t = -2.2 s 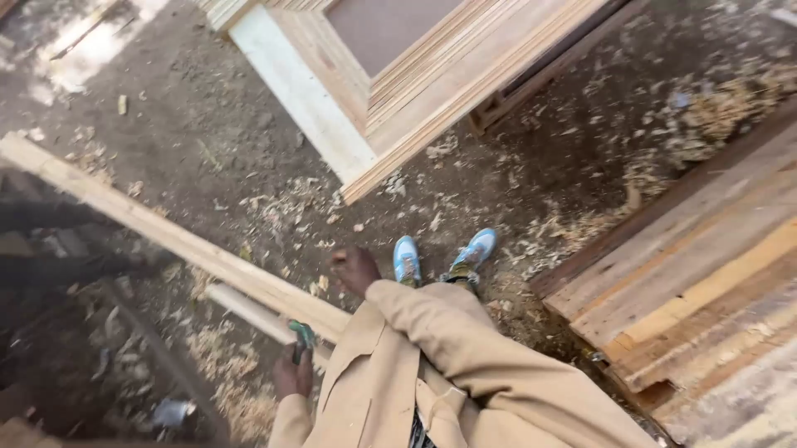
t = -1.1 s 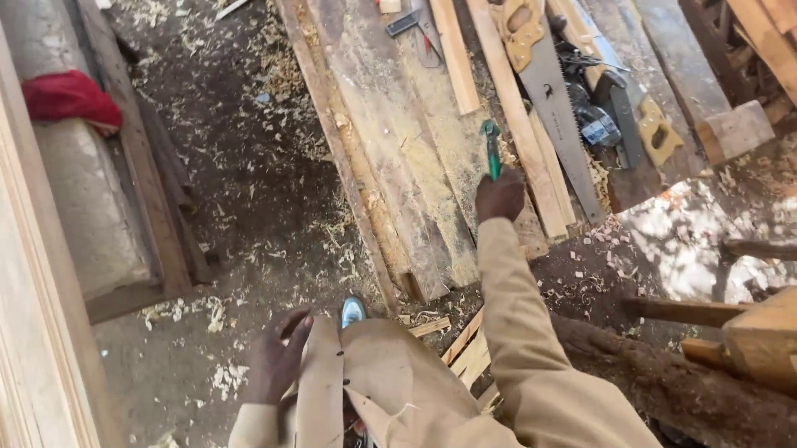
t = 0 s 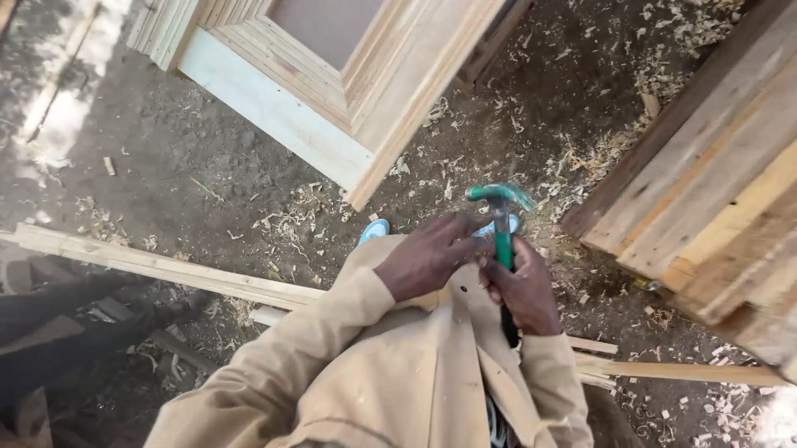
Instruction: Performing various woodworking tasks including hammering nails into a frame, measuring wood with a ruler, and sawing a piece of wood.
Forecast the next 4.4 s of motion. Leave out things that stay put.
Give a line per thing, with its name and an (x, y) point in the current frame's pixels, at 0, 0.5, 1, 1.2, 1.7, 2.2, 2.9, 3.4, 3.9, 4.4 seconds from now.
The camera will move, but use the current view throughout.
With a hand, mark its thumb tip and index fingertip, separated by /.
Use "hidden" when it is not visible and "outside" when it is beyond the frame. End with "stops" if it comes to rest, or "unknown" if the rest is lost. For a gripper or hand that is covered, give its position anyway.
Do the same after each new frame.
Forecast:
green claw hammer: (503, 239) (376, 212) (355, 222) (352, 216) (347, 220) (347, 221) (361, 232) (369, 227) (400, 207) (386, 163)
long steel nail: hidden hidden (345, 182) (343, 181) (342, 182) (346, 185) (351, 188) (361, 165) (372, 141) (385, 134)
left hand: (481, 260)/(483, 247) (327, 179)/(337, 184) (328, 170)/(331, 175) (324, 171)/(327, 174) (323, 174)/(325, 176) (333, 176)/(325, 176) (343, 174)/(334, 181) (332, 178)/(339, 183) (360, 144)/(361, 144) (373, 132)/(371, 134)
right hand: (478, 257)/(489, 255) (360, 227)/(366, 224) (338, 248)/(348, 248) (341, 241)/(349, 248) (333, 245)/(344, 248) (333, 253)/(340, 256) (343, 265)/(360, 248) (355, 252)/(372, 232) (378, 239)/(405, 219) (369, 198)/(388, 178)

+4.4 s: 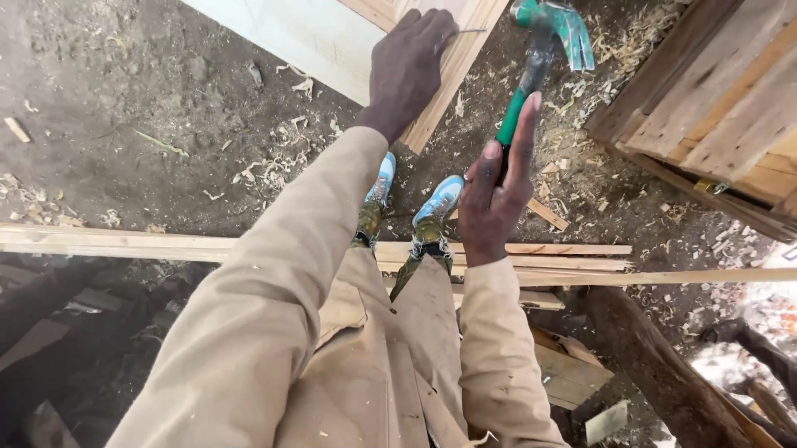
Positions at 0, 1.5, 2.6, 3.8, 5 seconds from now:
green claw hammer: (528, 82) outside outside outside hidden
long steel nail: (470, 31) hidden hidden hidden outside
left hand: (449, 31)/(446, 35) outside outside outside outside
right hand: (496, 146)/(532, 109) outside outside outside unknown

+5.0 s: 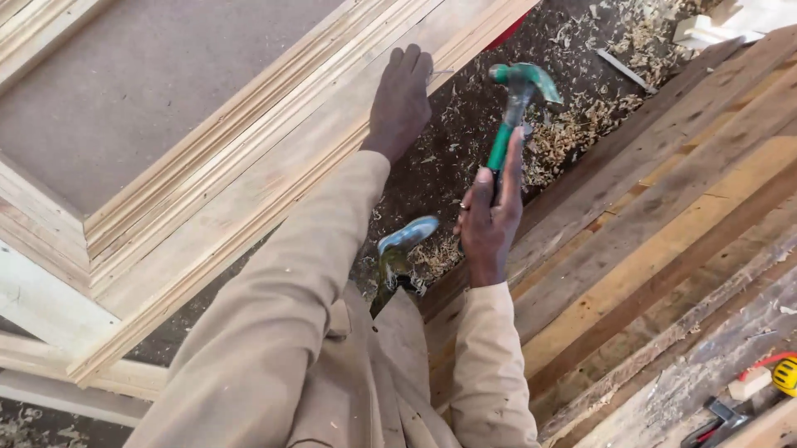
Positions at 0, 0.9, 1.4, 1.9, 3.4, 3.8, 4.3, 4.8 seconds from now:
green claw hammer: (511, 119) (523, 67) (543, 26) (647, 8) outside outside outside outside
long steel nail: (441, 72) (455, 73) (468, 25) (470, 27) hidden outside outside outside
left hand: (406, 89)/(427, 81) (437, 89)/(441, 78) (439, 47)/(456, 34) (441, 45)/(458, 37) (512, 24)/(504, 30) outside outside outside
right hand: (485, 169)/(520, 134) (505, 110)/(518, 79) (532, 76)/(550, 38) (585, 93)/(639, 54) (766, 77)/(759, 27) outside outside outside

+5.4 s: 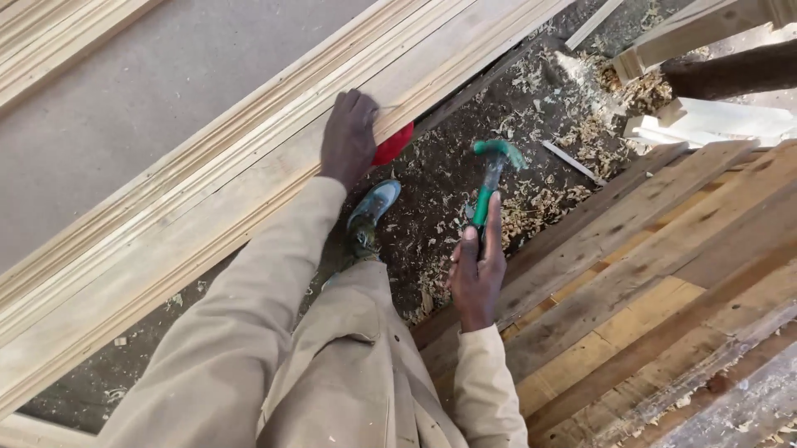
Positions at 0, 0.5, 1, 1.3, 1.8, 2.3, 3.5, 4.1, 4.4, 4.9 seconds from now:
green claw hammer: (489, 184) (477, 83) (579, 60) (485, 76) (559, 80) (551, 28) outside outside outside outside
long steel nail: (387, 107) (420, 70) (419, 68) (450, 52) (501, 24) (510, 17) outside outside outside outside
left hand: (373, 109)/(376, 111) (390, 88)/(405, 75) (390, 84)/(406, 72) (411, 108)/(417, 94) (477, 29)/(484, 33) (481, 22)/(498, 19) outside outside outside outside
right hand: (471, 229)/(497, 194) (460, 145)/(483, 110) (501, 134)/(531, 101) (476, 129)/(494, 86) (537, 129)/(567, 102) (536, 76)/(568, 42) outside outside outside outside

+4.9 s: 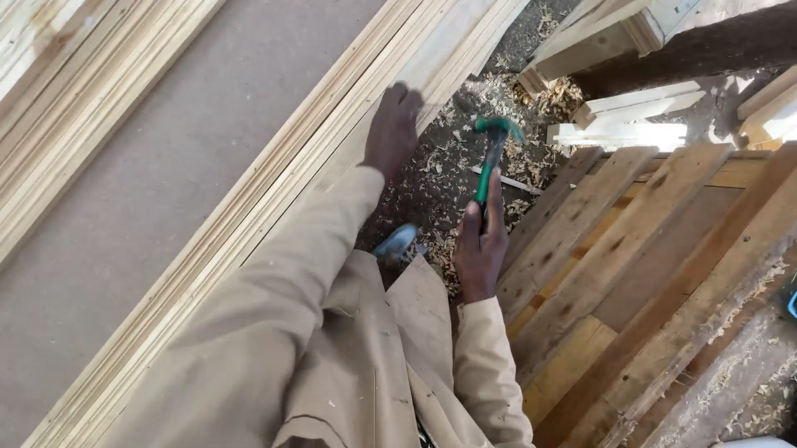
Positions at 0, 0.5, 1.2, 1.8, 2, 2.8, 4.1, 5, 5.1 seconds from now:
green claw hammer: (492, 159) (493, 112) (530, 101) (542, 33) (531, 29) (557, 58) outside outside outside
long steel nail: (419, 109) (442, 85) (457, 54) (470, 27) (469, 31) hidden outside outside outside
left hand: (411, 111)/(414, 112) (418, 88)/(427, 88) (439, 108)/(441, 101) (457, 28)/(458, 35) (450, 35)/(454, 38) (463, 74)/(473, 53) outside outside outside
right hand: (476, 205)/(499, 170) (472, 161)/(492, 132) (510, 152)/(532, 124) (526, 83)/(549, 52) (508, 82)/(532, 49) (543, 92)/(559, 66) (615, 36)/(658, 15) outside outside

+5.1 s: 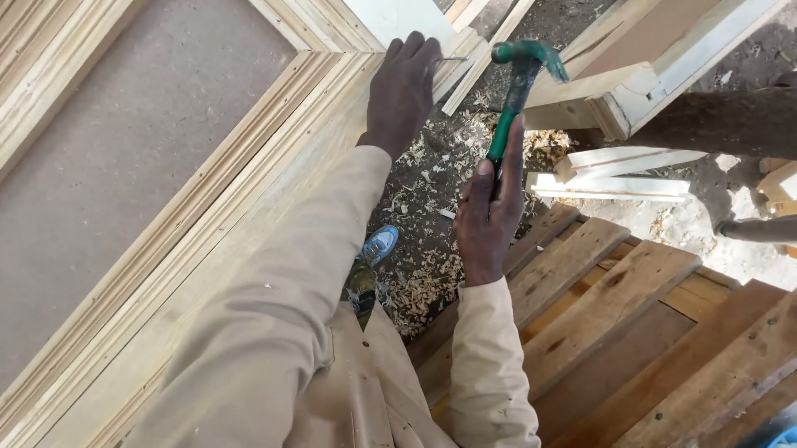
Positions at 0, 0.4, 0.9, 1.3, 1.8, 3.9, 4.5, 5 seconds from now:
green claw hammer: (514, 100) (486, 89) (510, 89) (506, 72) (616, 104) outside outside outside
long steel nail: (453, 59) (453, 61) (445, 56) (437, 52) (438, 54) hidden hidden hidden
left hand: (428, 71)/(436, 68) (427, 73)/(436, 62) (430, 81)/(445, 72) (408, 79)/(422, 69) (407, 79)/(423, 67) outside outside outside
right hand: (486, 167)/(518, 127) (473, 144)/(498, 106) (482, 145)/(509, 103) (478, 141)/(511, 100) (503, 163)/(500, 149) outside outside outside

